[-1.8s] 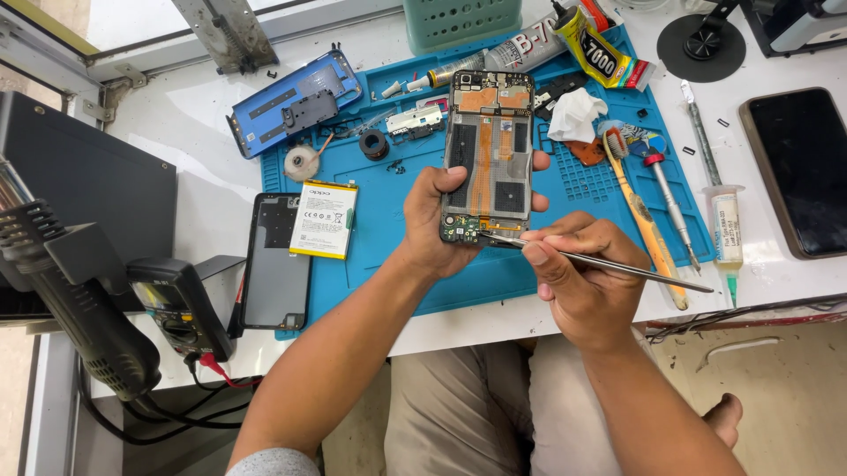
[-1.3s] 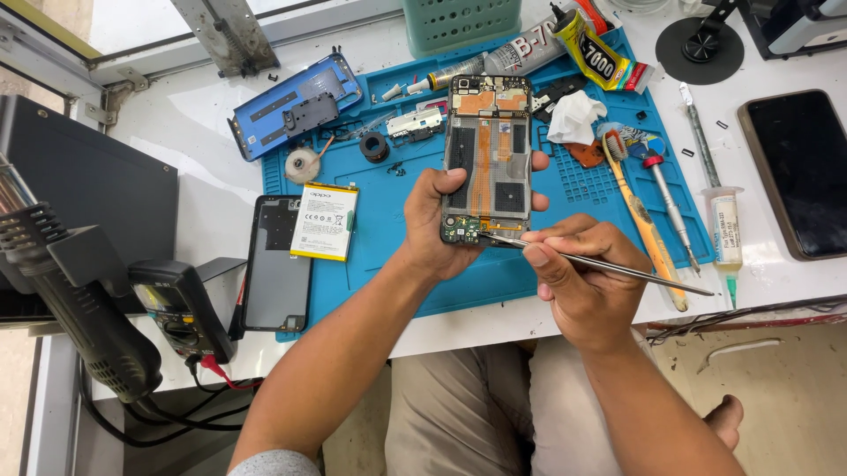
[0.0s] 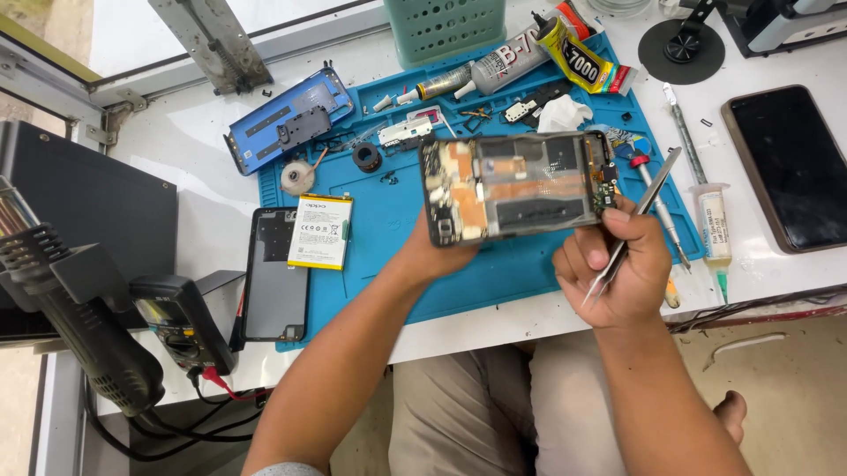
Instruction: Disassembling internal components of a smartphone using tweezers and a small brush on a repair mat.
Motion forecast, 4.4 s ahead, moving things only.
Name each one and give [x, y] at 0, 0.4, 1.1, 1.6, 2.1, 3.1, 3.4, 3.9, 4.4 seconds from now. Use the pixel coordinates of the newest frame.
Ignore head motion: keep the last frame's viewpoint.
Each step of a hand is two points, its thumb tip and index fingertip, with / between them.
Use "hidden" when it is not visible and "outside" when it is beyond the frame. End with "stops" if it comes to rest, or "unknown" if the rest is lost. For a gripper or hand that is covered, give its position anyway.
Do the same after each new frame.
opened smartphone chassis: [519, 189] [506, 268] [513, 233] [519, 241] [504, 239] [495, 241] stops
long metal tweezers: [633, 225] [608, 228] [653, 213] [657, 237] [634, 249] [618, 255] [625, 252] stops
small green circuit board: [606, 193] [548, 215] [526, 163] [538, 171] [529, 175] stops
left hand: [490, 216]/[501, 175] [511, 227]/[541, 229] [498, 211]/[496, 201] [501, 208]/[522, 193] [492, 198]/[542, 205] [509, 187]/[543, 214] [525, 188]/[516, 194] [527, 189]/[527, 201] [521, 188]/[522, 199]
right hand: [608, 215]/[606, 227] [569, 221]/[570, 238] [626, 197]/[629, 198] [597, 209]/[613, 208] [576, 215]/[591, 214] [564, 221]/[581, 219] stops

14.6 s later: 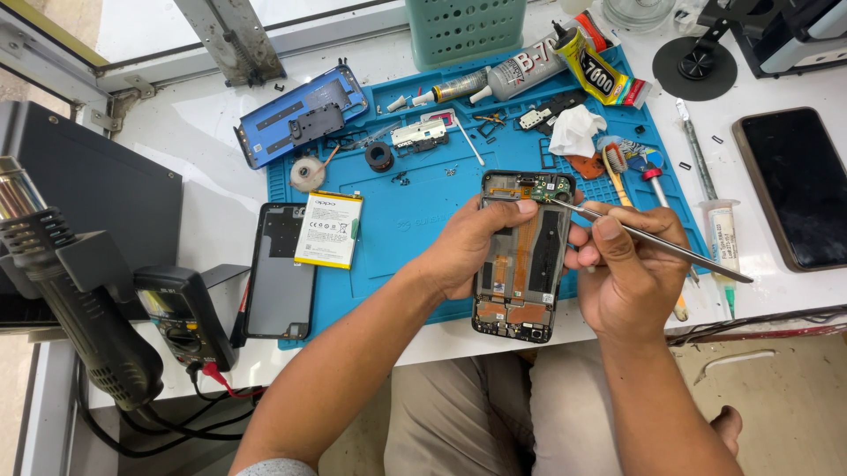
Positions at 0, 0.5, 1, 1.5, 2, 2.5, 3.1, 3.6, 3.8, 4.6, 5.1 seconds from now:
long metal tweezers: [654, 241] [652, 242] [648, 242] [644, 241] [661, 236] [670, 251] [669, 250] [657, 238] [656, 236] [647, 233] [642, 234]
small green circuit board: [552, 189] [553, 191] [553, 193] [554, 191] [559, 196] [554, 192] [557, 203] stops
left hand: [549, 205]/[536, 206] [545, 206]/[538, 207] [545, 209]/[542, 209] [544, 206]/[540, 209] [539, 207]/[557, 220] [543, 203]/[525, 210] [551, 214]/[530, 219] stops
right hand: [603, 221]/[611, 220] [603, 222]/[614, 220] [598, 225]/[611, 221] [597, 225]/[610, 220] [638, 223]/[637, 223] [609, 235]/[598, 205] [581, 222]/[585, 200] [575, 222]/[582, 211] [577, 219]/[580, 213] [574, 221]/[578, 219] [569, 225]/[575, 230]

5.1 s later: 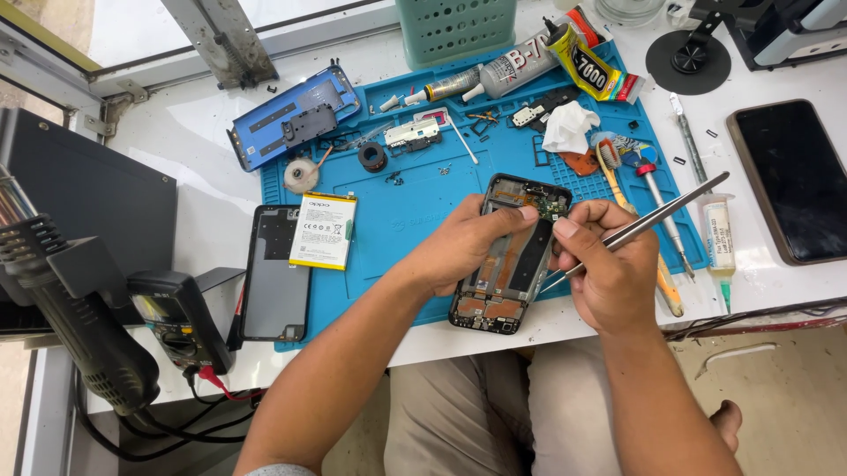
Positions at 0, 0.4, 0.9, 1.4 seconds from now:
long metal tweezers: [635, 230] [649, 227] [662, 239] [672, 246]
small green circuit board: [549, 206] [598, 196] [611, 209] [607, 216]
left hand: [542, 208]/[522, 215] [548, 201]/[529, 210] [533, 196]/[548, 216] [540, 198]/[543, 213]
right hand: [563, 223]/[568, 227] [608, 214]/[610, 212] [597, 229]/[624, 225] [592, 234]/[627, 216]

